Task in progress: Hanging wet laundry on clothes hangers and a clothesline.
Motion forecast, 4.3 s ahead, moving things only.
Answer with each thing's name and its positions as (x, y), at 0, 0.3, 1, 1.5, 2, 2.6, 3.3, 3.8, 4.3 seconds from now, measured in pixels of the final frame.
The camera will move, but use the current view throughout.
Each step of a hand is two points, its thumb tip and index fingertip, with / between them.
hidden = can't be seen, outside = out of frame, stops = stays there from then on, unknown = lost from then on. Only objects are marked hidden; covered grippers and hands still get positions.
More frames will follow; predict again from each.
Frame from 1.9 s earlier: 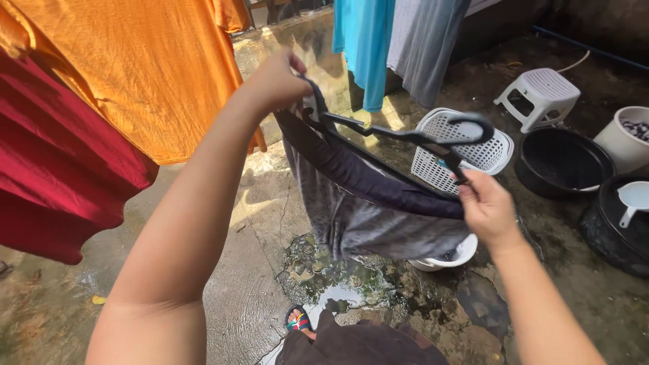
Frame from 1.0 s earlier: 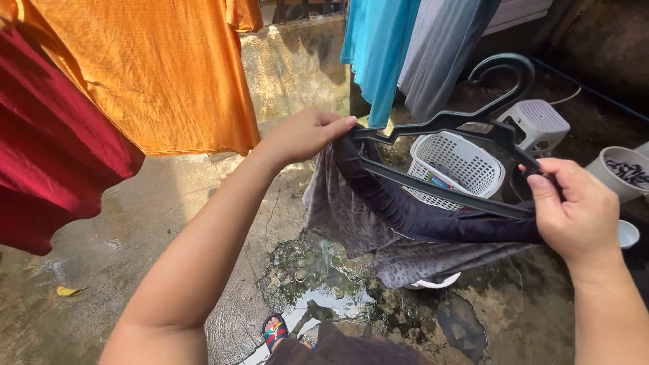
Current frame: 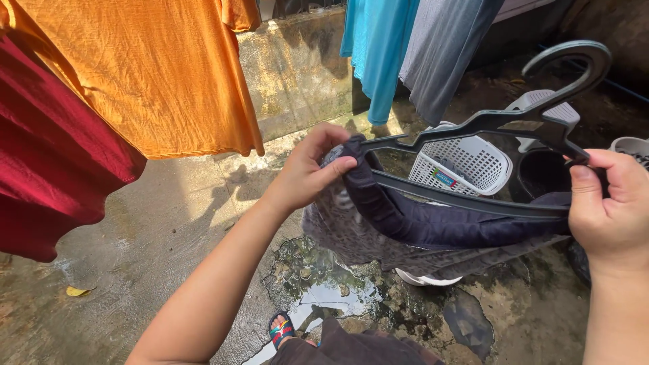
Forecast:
grey patterned shorts with navy waistband: (426, 233) (423, 237) (379, 251) (338, 238) (348, 239) (333, 232) (329, 246) (296, 196) (234, 39)
black plastic hanger: (482, 137) (473, 142) (386, 189) (368, 183) (369, 181) (370, 170) (332, 159) outside outside
left hand: (354, 166)/(350, 148) (348, 165)/(349, 156) (360, 202)/(353, 179) (343, 184)/(335, 177) (350, 188)/(338, 184) (340, 173)/(331, 168) (314, 155)/(302, 148) (139, 80)/(50, 4) (182, 117)/(145, 70)
right hand: (576, 165)/(579, 165) (563, 164)/(567, 166) (446, 200)/(443, 189) (449, 204)/(448, 195) (434, 189)/(437, 176) (453, 174)/(456, 163) (406, 205)/(396, 193) (372, 36)/(371, 25) outside

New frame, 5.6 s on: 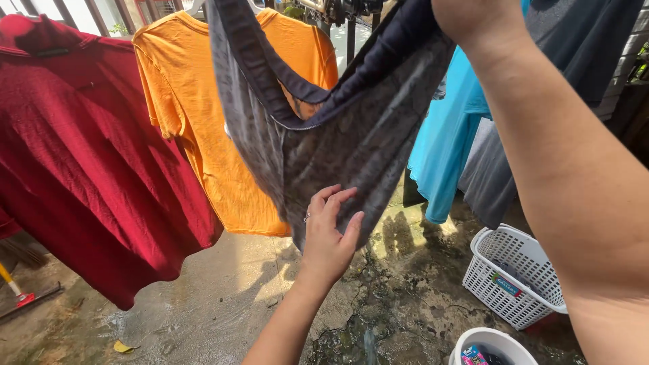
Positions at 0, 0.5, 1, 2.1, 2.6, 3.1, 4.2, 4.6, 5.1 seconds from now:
grey patterned shorts with navy waistband: (324, 137) (312, 141) (298, 146) (334, 246) hidden hidden hidden hidden hidden
left hand: (359, 216)/(351, 192) (384, 227)/(378, 203) (383, 226)/(376, 202) (498, 331)/(489, 288) outside/(491, 362) outside outside/(473, 364) outside/(498, 353) (499, 353)/(497, 355)

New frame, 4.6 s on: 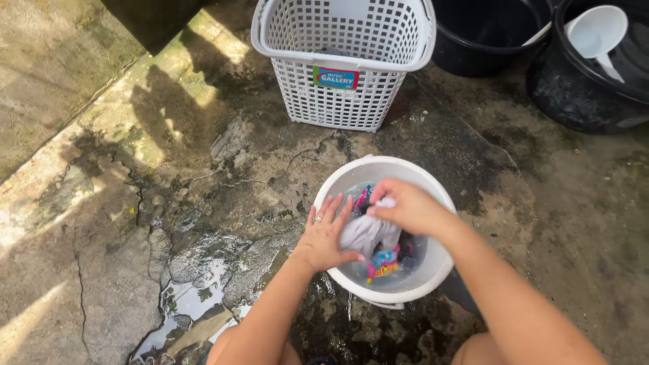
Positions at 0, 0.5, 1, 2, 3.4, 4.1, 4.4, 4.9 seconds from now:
white garment: (369, 231) (408, 210) (366, 224) (402, 205) (398, 213) (434, 260) (573, 295) hidden
left hand: (363, 261)/(350, 195) (350, 199)/(349, 201) (354, 222)/(357, 208) (388, 187)/(388, 180) (370, 190)/(375, 178) (454, 284)/(420, 237) outside/(574, 191) unknown
right hand: (372, 215)/(376, 205) (485, 147)/(497, 137) (352, 268)/(342, 257) (473, 231)/(470, 230) (447, 197)/(420, 183) (455, 249)/(425, 242) (599, 260)/(536, 246) unknown

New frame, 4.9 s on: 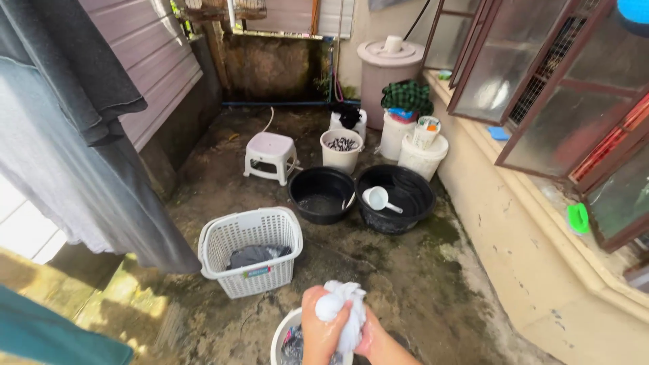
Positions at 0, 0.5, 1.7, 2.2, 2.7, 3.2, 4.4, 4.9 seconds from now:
white garment: (343, 312) (346, 280) (330, 306) outside outside outside outside outside
left hand: (348, 306)/(330, 299) (324, 264)/(341, 258) (328, 301)/(319, 303) outside outside outside outside outside
right hand: (346, 294)/(328, 297) (364, 251)/(361, 252) outside/(292, 357) (200, 285)/(189, 309) outside outside (213, 319)/(195, 330) outside

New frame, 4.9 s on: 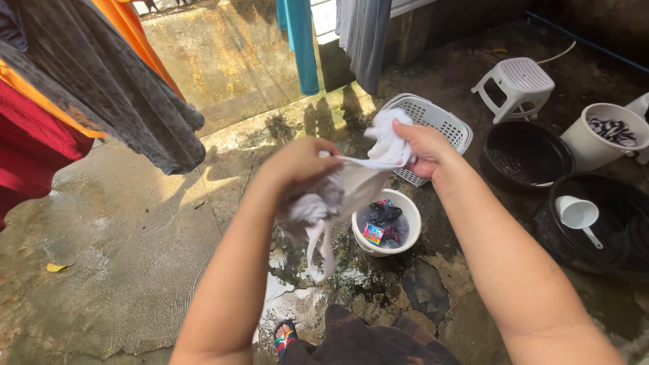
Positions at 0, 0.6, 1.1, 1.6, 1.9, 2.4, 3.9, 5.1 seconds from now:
white garment: (345, 188) (345, 166) (342, 149) (283, 191) (282, 199) (289, 182) (317, 207) (312, 231)
left hand: (339, 164)/(337, 157) (313, 106)/(326, 97) (358, 84)/(372, 36) (223, 146)/(223, 104) (172, 171)/(173, 114) (179, 159)/(165, 114) (205, 175)/(201, 165) (309, 191)/(295, 155)
right hand: (401, 119)/(391, 123) (397, 117)/(402, 123) (340, 229)/(337, 226) (370, 181)/(363, 176) (391, 158)/(390, 163) (421, 120)/(419, 130) (487, 135)/(492, 142) (371, 146)/(361, 142)

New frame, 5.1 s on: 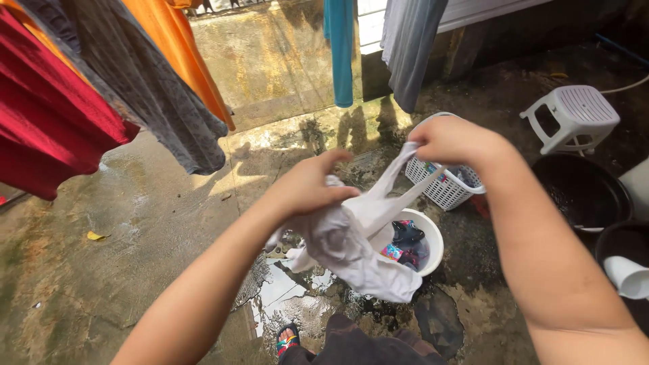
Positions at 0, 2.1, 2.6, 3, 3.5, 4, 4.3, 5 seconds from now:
white garment: (350, 233) hidden (262, 180) (289, 211) (312, 214) (309, 217) (305, 221) (313, 214)
black plastic hanger: hidden outside (306, 48) (420, 127) (467, 150) (414, 145) (409, 146) (369, 163)
right hand: (421, 158)/(410, 153) outside (331, 89)/(324, 97) (376, 146)/(374, 149) (385, 167)/(388, 172) (369, 175)/(369, 175) (365, 173)/(363, 176) (350, 194)/(343, 200)

